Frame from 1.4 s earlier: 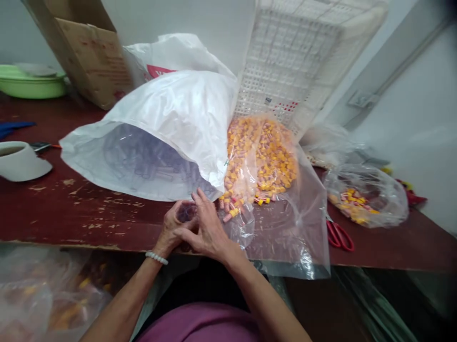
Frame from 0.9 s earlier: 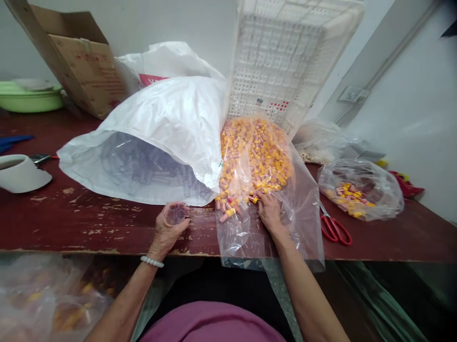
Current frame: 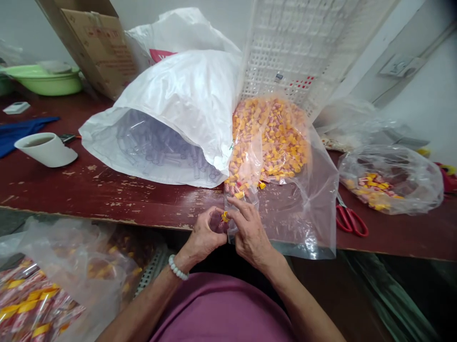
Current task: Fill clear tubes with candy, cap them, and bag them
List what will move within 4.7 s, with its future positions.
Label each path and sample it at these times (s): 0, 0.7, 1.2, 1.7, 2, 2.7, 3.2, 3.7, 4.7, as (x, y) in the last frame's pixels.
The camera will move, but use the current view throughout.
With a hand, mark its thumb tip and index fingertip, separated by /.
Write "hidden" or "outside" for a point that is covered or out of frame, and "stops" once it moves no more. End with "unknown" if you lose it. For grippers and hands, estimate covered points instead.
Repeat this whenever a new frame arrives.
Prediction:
bunch of clear tubes: (218, 221) (212, 216) (218, 218) (210, 214) (210, 215) (223, 222) (203, 213) (207, 213) (221, 219)
yellow cap with pink candy: (225, 217) (221, 207) (227, 211) (217, 206) (218, 207) (232, 219) (211, 206) (216, 206) hidden
yellow cap with pink candy: hidden (268, 189) (226, 217) (213, 212) (213, 213) (229, 226) (207, 211) (211, 213) (227, 222)
yellow cap with pink candy: hidden hidden hidden hidden hidden (227, 212) (202, 203) (207, 203) (222, 211)
left hand: (227, 236)/(227, 219) (228, 227)/(221, 210) (227, 228)/(226, 215) (218, 226)/(217, 209) (217, 225)/(216, 209) (223, 235)/(228, 224) (211, 224)/(211, 211) (214, 226)/(214, 213) (227, 230)/(229, 218)
right hand: (242, 233)/(223, 217) (266, 192)/(263, 185) (240, 222)/(228, 204) (260, 199)/(252, 194) (258, 184)/(258, 181) (245, 217)/(233, 205) (259, 194)/(255, 191) (247, 195)/(244, 188) (230, 210)/(235, 205)

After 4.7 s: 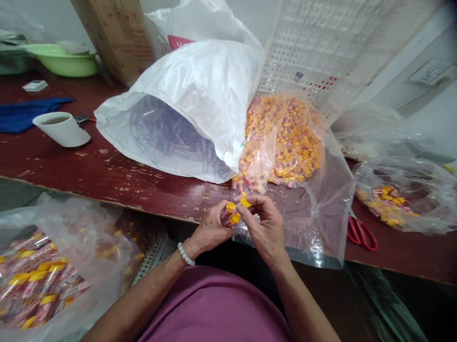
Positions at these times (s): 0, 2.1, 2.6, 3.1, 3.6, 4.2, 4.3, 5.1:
right hand: (241, 207)/(247, 202) (202, 234)/(196, 218) (214, 236)/(208, 225) (207, 225)/(200, 216) (196, 181)/(192, 172) (186, 181)/(173, 165) (187, 180)/(178, 165) (190, 177)/(186, 173)

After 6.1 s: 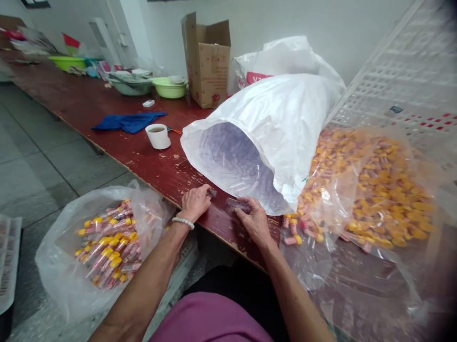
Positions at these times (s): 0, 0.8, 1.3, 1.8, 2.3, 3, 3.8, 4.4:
bunch of clear tubes: (232, 202) (231, 212) (237, 208) (235, 210) (239, 216) (241, 216) (248, 220) (251, 224)
left hand: (210, 197)/(210, 191) (222, 215)/(235, 206) (239, 216)/(242, 195) (243, 216)/(242, 204) (250, 226)/(245, 210) (257, 227)/(252, 209) (266, 232)/(257, 212) (266, 238)/(261, 219)
right hand: (238, 209)/(237, 201) (236, 211)/(235, 201) (237, 209)/(240, 198) (238, 214)/(243, 199) (250, 204)/(246, 191) (327, 240)/(328, 238) (344, 248)/(338, 237) (355, 259)/(344, 246)

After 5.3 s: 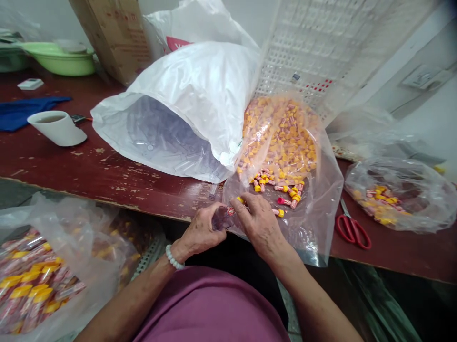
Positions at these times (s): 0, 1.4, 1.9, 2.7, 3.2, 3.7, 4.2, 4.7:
bunch of clear tubes: (221, 218) (227, 226) (223, 217) (240, 241) (227, 221) (236, 226) (243, 244) (238, 229)
yellow cap with pink candy: (236, 203) (237, 219) (231, 208) (234, 210) (236, 211) (245, 220) stops
yellow cap with pink candy: (278, 213) (278, 213) (270, 210) (250, 216) (233, 221) (242, 230) (248, 249) (245, 233)
red cap with pink candy: (283, 201) (283, 201) (283, 201) (283, 201) (266, 203) (247, 205) (249, 238) (238, 221)
left hand: (221, 229)/(230, 215) (234, 243)/(236, 229) (232, 232)/(233, 219) (234, 248)/(246, 239) (232, 238)/(236, 222) (232, 242)/(242, 227) (234, 246)/(246, 239) (236, 248)/(241, 237)
right hand: (237, 211)/(230, 201) (239, 243)/(239, 205) (273, 213)/(267, 207) (251, 199)/(253, 180) (274, 199)/(267, 189) (250, 206)/(251, 201) (249, 195)/(246, 184) (279, 189)/(279, 186)

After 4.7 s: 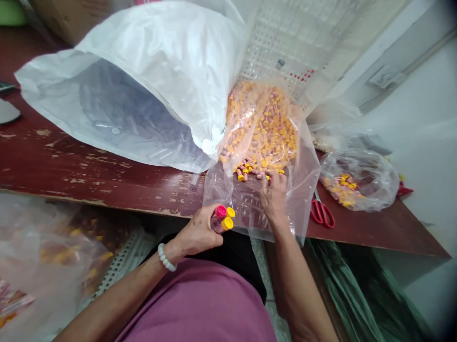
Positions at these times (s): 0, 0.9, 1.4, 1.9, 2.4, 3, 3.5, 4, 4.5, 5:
bunch of clear tubes: (221, 219) (217, 219) (227, 216) (208, 220) (209, 223) (195, 226) outside hidden hidden hidden
yellow cap with pink candy: (227, 223) (215, 221) hidden hidden hidden hidden hidden hidden hidden hidden
red cap with pink candy: (221, 212) (219, 209) (230, 214) (221, 208) (210, 202) (193, 209) hidden hidden hidden hidden
left hand: (218, 239)/(224, 227) (222, 233)/(228, 219) (222, 235)/(230, 227) (218, 241)/(226, 222) (214, 240)/(222, 224) (207, 240)/(213, 225) outside outside (129, 147)/(134, 137) (137, 150)/(150, 140)
right hand: (262, 178)/(261, 175) (225, 219)/(221, 217) (215, 205)/(214, 187) (203, 243)/(206, 209) (200, 241)/(207, 203) (192, 248)/(200, 206) unknown

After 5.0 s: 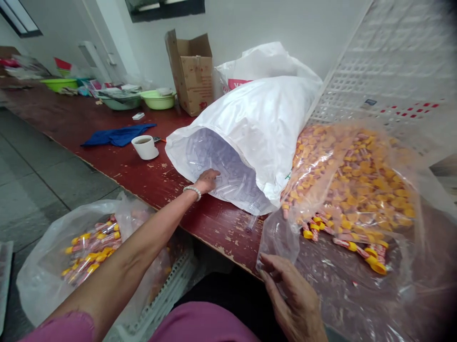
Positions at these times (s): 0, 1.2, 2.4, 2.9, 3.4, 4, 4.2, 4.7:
bunch of clear tubes: hidden hidden hidden (225, 197) (231, 209) (235, 223) (229, 222) (235, 228)
left hand: (211, 183)/(221, 176) (221, 179)/(224, 172) (235, 192)/(230, 184) (232, 202)/(231, 194) (235, 212)/(228, 203) (237, 233)/(243, 212) (241, 233)/(242, 217) (250, 243)/(242, 228)
right hand: (267, 274)/(261, 258) (262, 279)/(256, 264) (266, 284)/(260, 268) (250, 242)/(254, 219) (233, 217)/(235, 202) (238, 230)/(237, 215) (240, 235)/(236, 218) (351, 249)/(345, 240)

